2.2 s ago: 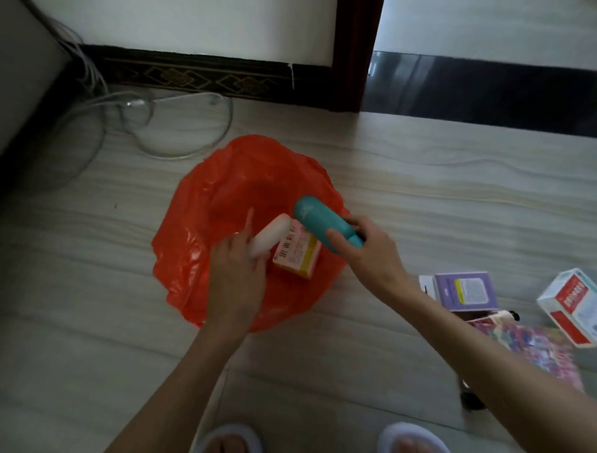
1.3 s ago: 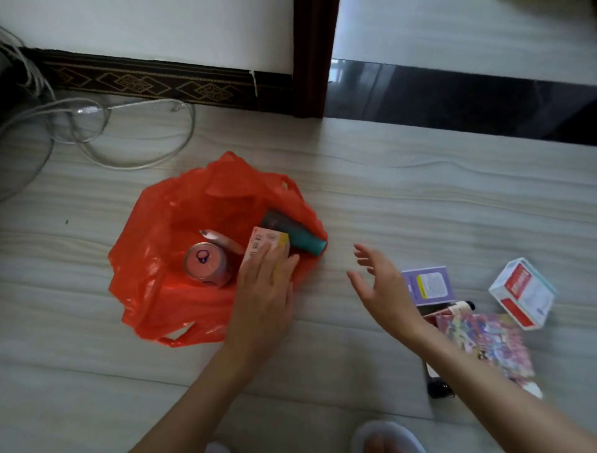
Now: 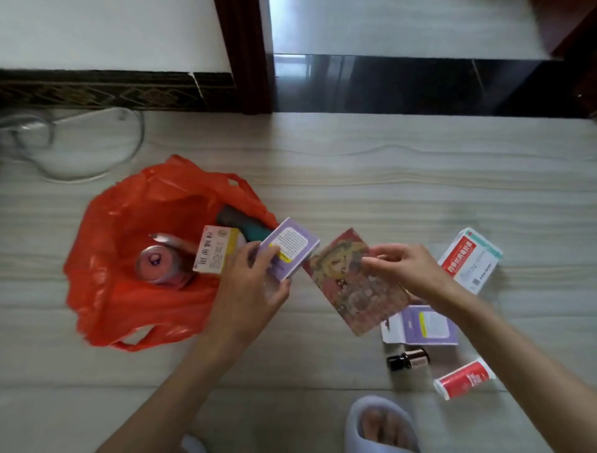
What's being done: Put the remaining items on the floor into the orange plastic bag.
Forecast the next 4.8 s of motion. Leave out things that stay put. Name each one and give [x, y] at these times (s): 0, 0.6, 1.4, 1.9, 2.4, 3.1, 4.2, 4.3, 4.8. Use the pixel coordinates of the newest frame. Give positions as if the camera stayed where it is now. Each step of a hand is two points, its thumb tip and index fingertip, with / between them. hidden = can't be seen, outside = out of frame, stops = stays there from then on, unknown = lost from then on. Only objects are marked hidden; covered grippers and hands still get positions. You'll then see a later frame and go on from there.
purple box: [287, 248] [164, 231] [144, 227] stops
colorful cartoon packet: [356, 281] [212, 224] [198, 227] stops
dark red tube with black cap: [388, 285] [388, 285] [388, 285] [408, 286] [337, 275] [180, 252] [168, 233] stops
purple box with white hang tab: [424, 325] [424, 325] [424, 325] [427, 318] [386, 296] [209, 210] [187, 208] stops
left hand: [284, 277]/[274, 247] [176, 251]/[166, 233] [312, 333]/[318, 301] [368, 301]/[379, 284] [317, 300]/[320, 277] [167, 264]/[164, 246] [320, 334]/[325, 307] [359, 350]/[367, 328] [378, 371]/[382, 359]
right hand: [359, 261]/[354, 259] [231, 218]/[236, 209] [394, 322]/[394, 297] [435, 348]/[424, 302] [385, 322]/[388, 282] [205, 228]/[223, 198] [387, 323]/[389, 301] [428, 344]/[429, 327] [454, 360]/[472, 348]

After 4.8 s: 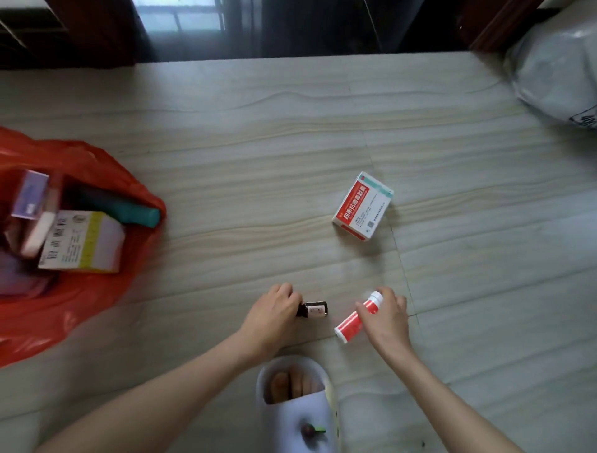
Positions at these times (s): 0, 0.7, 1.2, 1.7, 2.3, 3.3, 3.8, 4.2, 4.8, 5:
orange plastic bag: [56, 243] [56, 243] [56, 243] [56, 243] [56, 243] [56, 243] [56, 243] [39, 255] [6, 275] outside
teal bottle: [117, 207] [117, 207] [117, 207] [117, 207] [117, 207] [117, 207] [117, 207] [117, 207] [75, 252] [23, 249]
colorful cartoon packet: [42, 222] [42, 222] [42, 222] [42, 222] [42, 222] [42, 222] [42, 222] [42, 222] [1, 236] hidden
small black bottle: [312, 310] outside outside outside outside outside hidden hidden hidden hidden
red tube with white cap: [358, 318] [33, 225] outside outside outside outside hidden hidden hidden hidden
white and red medicine box: [363, 205] [363, 205] [363, 205] [363, 205] [364, 203] [28, 225] outside outside outside outside
left hand: [290, 329]/[291, 317] [14, 267]/outside outside [66, 264]/[61, 220] [236, 292]/[248, 241] outside outside outside outside outside
right hand: [357, 303]/[375, 287] [120, 202]/[133, 196] outside [167, 251]/[165, 219] [341, 209]/[378, 198] [11, 266]/[32, 211] [50, 168]/[72, 146] [80, 175]/[83, 183] [52, 215]/[54, 205] [33, 236]/[27, 252]

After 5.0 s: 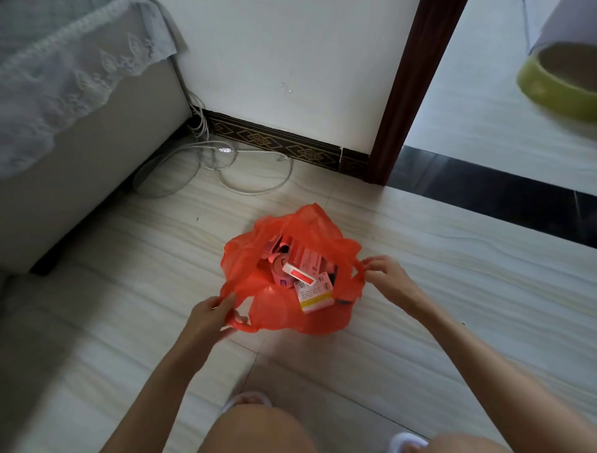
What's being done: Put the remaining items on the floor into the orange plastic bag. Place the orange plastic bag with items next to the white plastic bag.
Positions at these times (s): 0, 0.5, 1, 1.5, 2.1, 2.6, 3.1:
orange plastic bag: [294, 271] [298, 236] [400, 16] hidden hidden hidden outside
teal bottle: [338, 271] [322, 235] outside hidden hidden hidden outside
white and red medicine box: [302, 264] [282, 203] hidden hidden hidden hidden hidden
left hand: [237, 294]/[242, 309] [225, 228]/[238, 228] unknown
right hand: [365, 274]/[354, 278] [365, 183]/[372, 200] unknown

